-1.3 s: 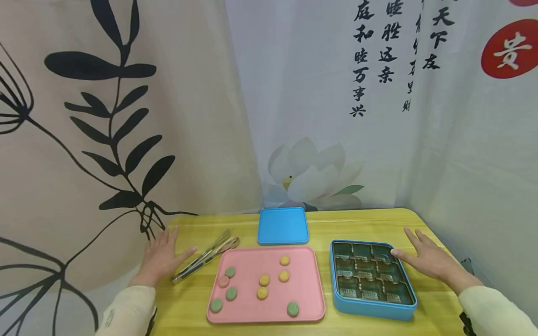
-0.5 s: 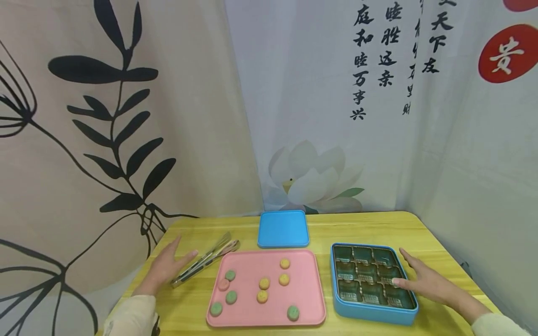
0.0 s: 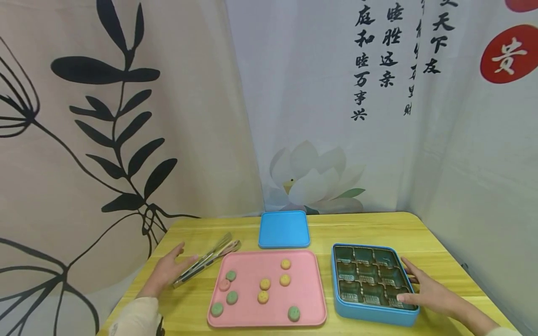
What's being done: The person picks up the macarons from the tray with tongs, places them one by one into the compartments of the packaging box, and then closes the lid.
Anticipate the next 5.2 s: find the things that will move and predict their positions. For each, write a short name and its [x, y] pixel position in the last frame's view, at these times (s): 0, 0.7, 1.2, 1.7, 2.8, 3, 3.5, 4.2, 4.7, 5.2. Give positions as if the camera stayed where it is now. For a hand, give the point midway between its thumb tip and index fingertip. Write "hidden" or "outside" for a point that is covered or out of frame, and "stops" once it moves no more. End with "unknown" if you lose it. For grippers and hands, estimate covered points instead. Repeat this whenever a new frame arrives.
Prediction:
metal tongs: [208, 259] [208, 259] [208, 260] [208, 259] [208, 259] [208, 257] [204, 252] [209, 244] [222, 245] [236, 256]
left hand: [186, 248] [191, 255] [193, 263] [194, 265] [194, 269] [193, 268] [189, 263] [192, 254] [205, 253] [219, 262]

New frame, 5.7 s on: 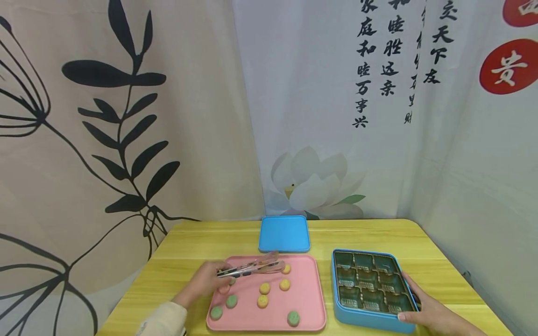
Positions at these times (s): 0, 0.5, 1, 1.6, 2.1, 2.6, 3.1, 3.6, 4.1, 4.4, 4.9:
metal tongs: [249, 269] [254, 271] [254, 273] [255, 272] [253, 269] [255, 263] [266, 261] [289, 266] [309, 282] [311, 285] [310, 280]
yellow macaron: [287, 269] [287, 269] [287, 269] [284, 267] [282, 261] [286, 254] [297, 252] [322, 262] [348, 284] [350, 289] [348, 303]
left hand: [230, 275] [235, 278] [236, 280] [237, 280] [234, 278] [236, 273] [246, 269] [267, 274] [284, 288] stops

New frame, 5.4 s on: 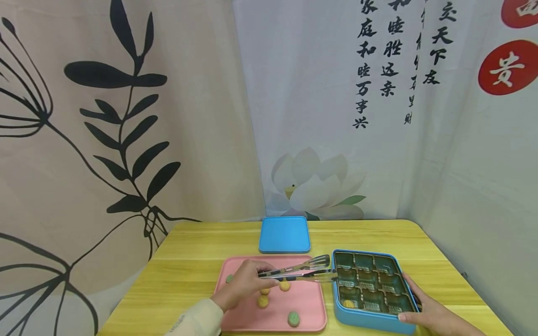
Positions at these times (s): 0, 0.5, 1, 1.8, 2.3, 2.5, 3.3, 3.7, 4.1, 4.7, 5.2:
metal tongs: [296, 272] [279, 264] [259, 266] [253, 281] [254, 284] [254, 284] [255, 286] [254, 285] [253, 283] [258, 272] [276, 267]
yellow macaron: [285, 286] [285, 286] [285, 286] [285, 286] [285, 286] [285, 286] [285, 283] [284, 280] [284, 277] [289, 264] [307, 261]
left hand: [275, 279] [259, 270] [241, 274] [234, 287] [234, 290] [234, 292] [235, 294] [234, 293] [235, 290] [239, 280] [256, 274]

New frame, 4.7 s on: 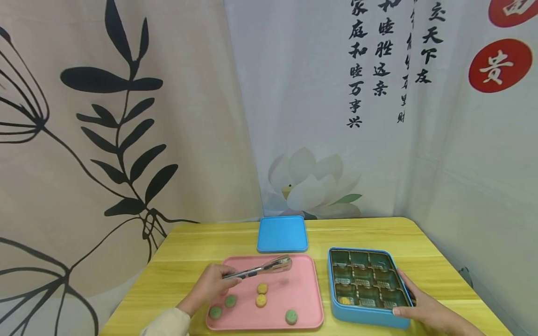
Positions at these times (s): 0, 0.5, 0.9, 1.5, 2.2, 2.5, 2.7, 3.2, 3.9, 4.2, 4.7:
metal tongs: [256, 271] [272, 266] [289, 263] [323, 273] [335, 282] [332, 280] [329, 278] [306, 267] [278, 264] [268, 266] [260, 274]
yellow macaron: [286, 263] [303, 259] [321, 258] [360, 271] [368, 297] [368, 304] stops
left hand: [237, 280] [253, 273] [269, 270] [299, 280] [310, 288] [307, 287] [304, 285] [283, 275] [258, 269] [248, 273] [238, 281]

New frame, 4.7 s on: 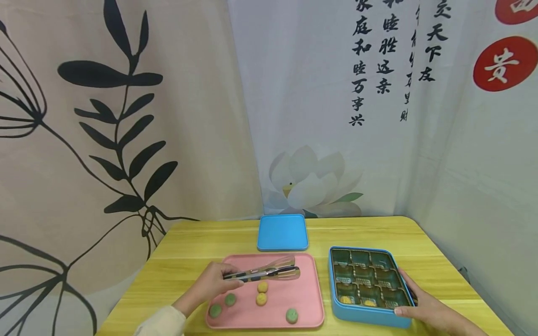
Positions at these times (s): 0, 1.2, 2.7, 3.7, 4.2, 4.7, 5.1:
metal tongs: [261, 273] [255, 302] [255, 300] [278, 276] [305, 273] [331, 274] [350, 277]
green macaron: [292, 315] [292, 315] [287, 299] [310, 272] [339, 270] [365, 272] [385, 276]
left hand: [239, 280] [232, 306] [233, 305] [256, 283] [282, 279] [307, 281] [323, 282]

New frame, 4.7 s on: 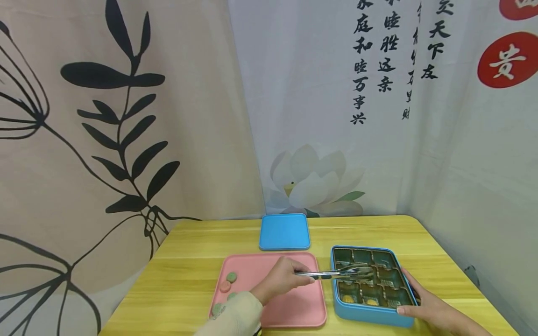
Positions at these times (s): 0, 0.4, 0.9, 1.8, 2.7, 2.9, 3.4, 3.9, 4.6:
metal tongs: [333, 273] [352, 277] [362, 287] [327, 262] [271, 253] [260, 256] [236, 266] [227, 282] [229, 289]
green macaron: [367, 272] [387, 276] [396, 304] stops
left hand: [309, 280] [325, 281] [334, 289] [305, 270] [253, 261] [242, 262] [217, 276] [206, 291] [209, 298]

